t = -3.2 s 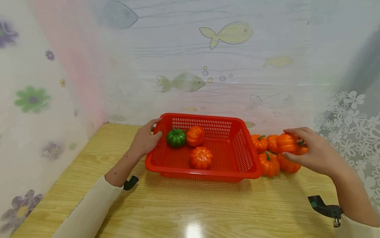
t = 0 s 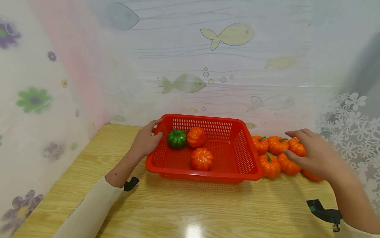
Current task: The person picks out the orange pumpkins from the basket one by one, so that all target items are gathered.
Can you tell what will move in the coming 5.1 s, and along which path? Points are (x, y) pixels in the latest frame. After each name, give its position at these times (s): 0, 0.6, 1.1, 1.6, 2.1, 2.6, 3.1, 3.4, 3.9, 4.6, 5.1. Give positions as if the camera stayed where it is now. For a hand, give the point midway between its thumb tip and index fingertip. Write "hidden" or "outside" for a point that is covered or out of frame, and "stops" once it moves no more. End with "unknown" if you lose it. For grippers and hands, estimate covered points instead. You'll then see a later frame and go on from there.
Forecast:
orange toy pumpkin: (202, 159) (202, 159) (202, 159) (202, 159) (202, 159) (201, 159) (203, 158) (205, 159) (207, 156) (216, 152) (223, 154)
right hand: (281, 144) (252, 147) (227, 146) (204, 151) (196, 154) (197, 157) (199, 157) (202, 160) (204, 156) (214, 153) (221, 154)

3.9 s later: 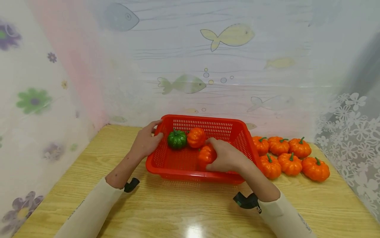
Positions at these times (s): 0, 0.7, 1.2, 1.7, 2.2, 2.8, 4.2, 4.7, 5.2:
orange toy pumpkin: (208, 157) (217, 153) (223, 155) (236, 161) (249, 166) (269, 171) (276, 188) stops
right hand: (204, 156) (214, 154) (221, 155) (232, 160) (246, 166) (264, 171) (275, 192) stops

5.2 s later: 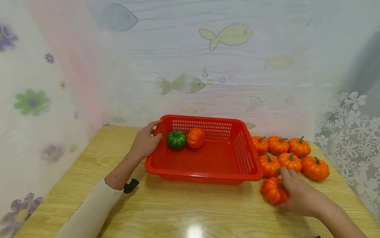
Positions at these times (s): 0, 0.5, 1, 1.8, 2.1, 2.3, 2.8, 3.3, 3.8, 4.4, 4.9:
orange toy pumpkin: (196, 138) (196, 138) (196, 138) (196, 138) (196, 138) (196, 138) (196, 138) (196, 138) (197, 138) (200, 130) (208, 134)
right hand: (274, 191) (261, 172) (245, 163) (220, 136) (209, 126) (200, 124) (190, 129) (191, 136) (192, 135) (195, 130) (206, 133)

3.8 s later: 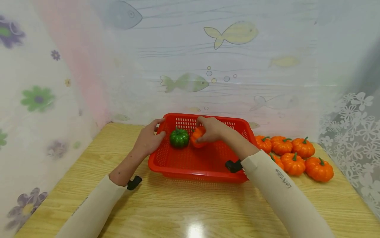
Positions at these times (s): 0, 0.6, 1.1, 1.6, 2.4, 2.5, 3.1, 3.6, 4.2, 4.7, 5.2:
orange toy pumpkin: (200, 137) (203, 129) (212, 133) (231, 144) (265, 164) (270, 166) (297, 173) (312, 177) (313, 184) (308, 191) (305, 190)
right hand: (195, 134) (198, 129) (210, 133) (230, 143) (259, 162) (263, 164) (290, 173) (306, 177) (310, 185) (305, 190) (302, 189)

